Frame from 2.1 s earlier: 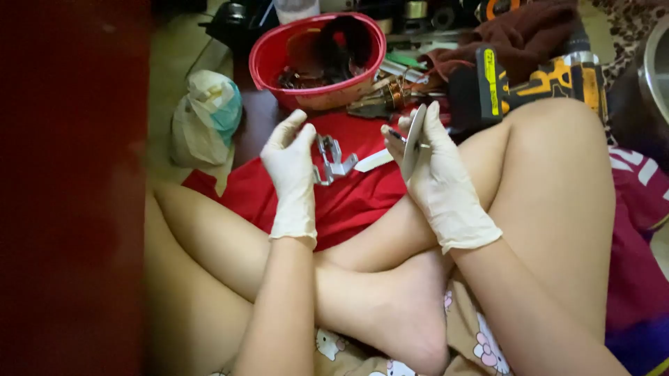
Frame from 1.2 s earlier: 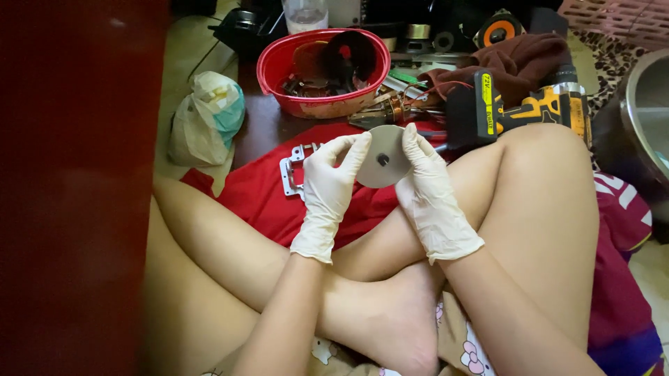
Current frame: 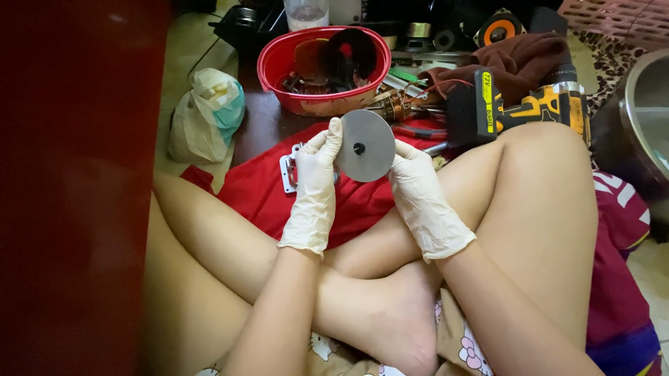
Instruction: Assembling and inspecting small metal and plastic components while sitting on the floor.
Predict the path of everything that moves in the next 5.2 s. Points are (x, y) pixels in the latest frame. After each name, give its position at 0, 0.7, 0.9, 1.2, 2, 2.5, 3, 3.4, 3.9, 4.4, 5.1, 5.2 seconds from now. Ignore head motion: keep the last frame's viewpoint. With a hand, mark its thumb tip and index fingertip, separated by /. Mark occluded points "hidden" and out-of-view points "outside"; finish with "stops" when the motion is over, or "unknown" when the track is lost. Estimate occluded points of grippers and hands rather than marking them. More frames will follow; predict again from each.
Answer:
grey metal disc with spindle: (364, 146) (366, 147) (364, 147) (365, 149) (360, 147) (364, 154) (369, 157) (371, 157) (372, 160) (368, 157) (373, 161) (374, 162)
left hand: (336, 126)/(344, 134) (343, 123)/(348, 129) (343, 122)/(349, 129) (344, 122)/(349, 130) (337, 122)/(342, 129) (345, 125)/(350, 134) (349, 126)/(353, 137) (350, 127)/(354, 137) (355, 127)/(355, 138) (347, 123)/(348, 136) (354, 127)/(357, 146) (356, 130)/(359, 146)
right hand: (370, 152)/(372, 136) (369, 155)/(375, 133) (369, 152)/(375, 136) (372, 148)/(375, 137) (371, 140)/(371, 131) (368, 154)/(376, 142) (372, 157)/(379, 148) (373, 160)/(378, 149) (370, 158)/(373, 148) (368, 155)/(371, 144) (370, 155)/(373, 150) (369, 153)/(374, 153)

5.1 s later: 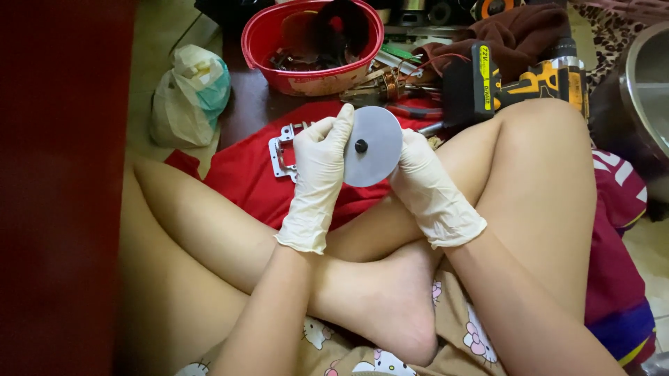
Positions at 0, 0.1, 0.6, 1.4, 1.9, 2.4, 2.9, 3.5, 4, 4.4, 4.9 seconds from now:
grey metal disc with spindle: (368, 146) (369, 147) (354, 145) (361, 135) (354, 137) (368, 134) (375, 137) (364, 132) stops
silver metal bracket frame: (292, 151) (292, 151) (292, 151) (292, 151) (292, 151) (292, 151) (292, 151) (300, 160) (345, 150) (374, 149) (378, 151)
left hand: (347, 110)/(351, 131) (349, 113)/(353, 131) (331, 113)/(334, 123) (356, 135)/(354, 140) (345, 132)/(342, 143) (344, 119)/(349, 132) (326, 108)/(324, 131) (294, 129)/(269, 146) (306, 131)/(287, 144) (335, 134)/(317, 144) (352, 140)/(338, 148)
right hand: (364, 140)/(367, 135) (363, 137)/(368, 137) (361, 128)/(373, 150) (377, 114)/(370, 152) (357, 138)/(367, 136) (358, 144)/(367, 133) (391, 115)/(395, 131) (373, 119)/(377, 125) (382, 104)/(381, 100) (376, 112)/(364, 117) (380, 115)/(372, 117)

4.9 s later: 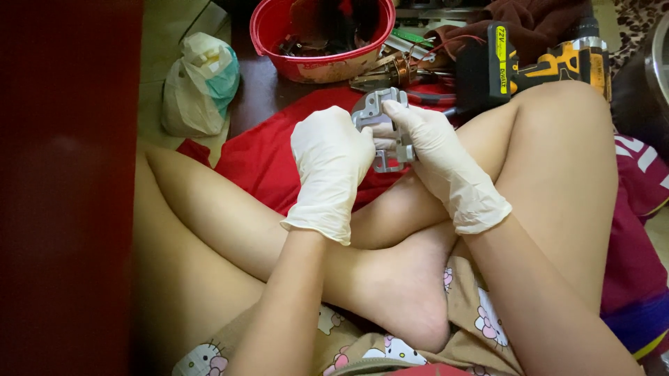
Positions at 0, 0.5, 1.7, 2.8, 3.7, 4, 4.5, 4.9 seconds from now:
silver metal bracket frame: (384, 129) (384, 128) (378, 130) (435, 99) (419, 109) (413, 112) (406, 114) (404, 114)
left hand: (358, 127)/(344, 135) (371, 141)/(362, 146) (359, 149)/(358, 146) (352, 102)/(368, 100) (395, 119)/(388, 118) (385, 117)/(382, 125) (377, 120)/(375, 127) (373, 123)/(371, 126)
right hand: (386, 99)/(379, 102) (385, 101)/(381, 102) (380, 104)/(376, 105) (465, 79)/(431, 54) (459, 79)/(433, 84) (453, 89)/(427, 88) (437, 92)/(412, 90) (433, 88)/(411, 82)

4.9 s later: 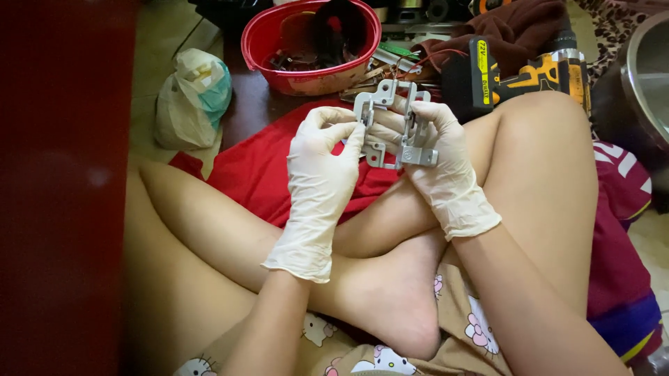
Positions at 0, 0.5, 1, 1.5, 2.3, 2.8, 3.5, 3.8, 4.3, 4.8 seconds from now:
grey metal disc with spindle: (363, 128) (363, 128) (363, 128) (363, 128) (363, 128) (363, 128) (362, 125) (386, 60) (366, 96) (345, 121)
silver metal bracket frame: (392, 125) (391, 126) (365, 140) (298, 140) (299, 142) (328, 145) (290, 136) (288, 136) (295, 139) (300, 141)
left hand: (364, 135)/(362, 137) (351, 119)/(354, 118) (333, 109)/(342, 120) (305, 116)/(350, 116) (323, 114)/(358, 122) (314, 102)/(336, 126) (258, 108)/(270, 131) (252, 107)/(274, 140) (257, 109)/(276, 137) (289, 112)/(276, 138)
right hand: (420, 101)/(399, 94) (420, 95)/(394, 94) (396, 89)/(363, 92) (436, 86)/(395, 93) (426, 91)/(388, 96) (422, 93)/(386, 101) (384, 114)/(391, 118) (410, 61)/(413, 64) (395, 100)/(379, 93) (366, 103)/(370, 118)

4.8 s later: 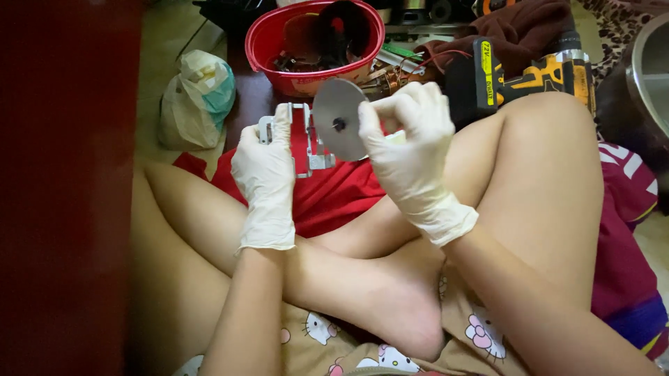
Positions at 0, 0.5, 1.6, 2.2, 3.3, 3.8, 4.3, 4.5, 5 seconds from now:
grey metal disc with spindle: (342, 120) hidden (314, 158) (482, 76) hidden hidden hidden hidden hidden
silver metal bracket frame: (299, 140) (298, 135) (316, 160) (447, 85) hidden hidden hidden hidden hidden
left hand: (288, 111)/(275, 137) (300, 114)/(282, 141) (289, 115)/(294, 157) (340, 61)/(343, 78) outside outside (385, 77)/(389, 92) (394, 120)/(392, 130) (391, 180)/(378, 160)
right hand: (364, 101)/(368, 117) (306, 126)/(321, 140) (339, 167)/(337, 187) (514, 90)/(498, 111) outside outside (546, 65)/(517, 68) (539, 131)/(509, 152) (505, 121)/(470, 155)

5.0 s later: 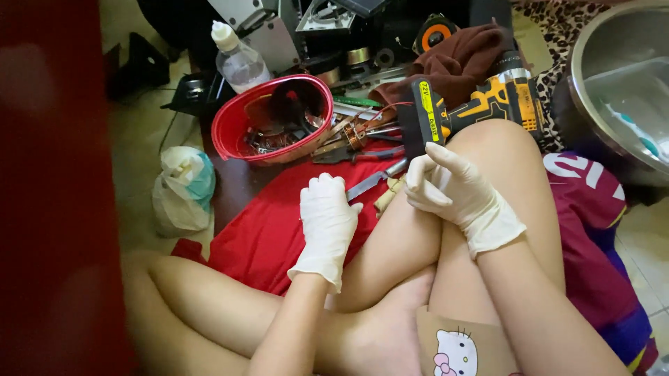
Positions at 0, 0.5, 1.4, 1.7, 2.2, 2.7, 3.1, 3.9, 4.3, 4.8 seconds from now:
copper coil assembly with red wires: (353, 134) (353, 134) (353, 134) (359, 128) (368, 119) (312, 212) (330, 270) (404, 246) (387, 281) (390, 279)
rolled beige rag: (390, 194) (383, 184) (324, 198) (307, 202) (307, 202) hidden hidden hidden hidden hidden
left hand: (358, 208)/(342, 193) (376, 207)/(371, 196) (342, 169)/(326, 136) (379, 133)/(363, 95) (373, 114)/(367, 109) (238, 153)/(259, 153) (264, 201)/(286, 199) (339, 270)/(297, 278) (366, 272)/(365, 265) (361, 274)/(357, 274)
right hand: (436, 142)/(408, 181) (424, 146)/(398, 186) (416, 145)/(391, 187) (417, 148)/(391, 188) (415, 151)/(388, 192) (381, 170)/(350, 169) (339, 274)/(325, 272) (431, 199)/(375, 253) (401, 223)/(382, 292) (402, 217)/(373, 292)

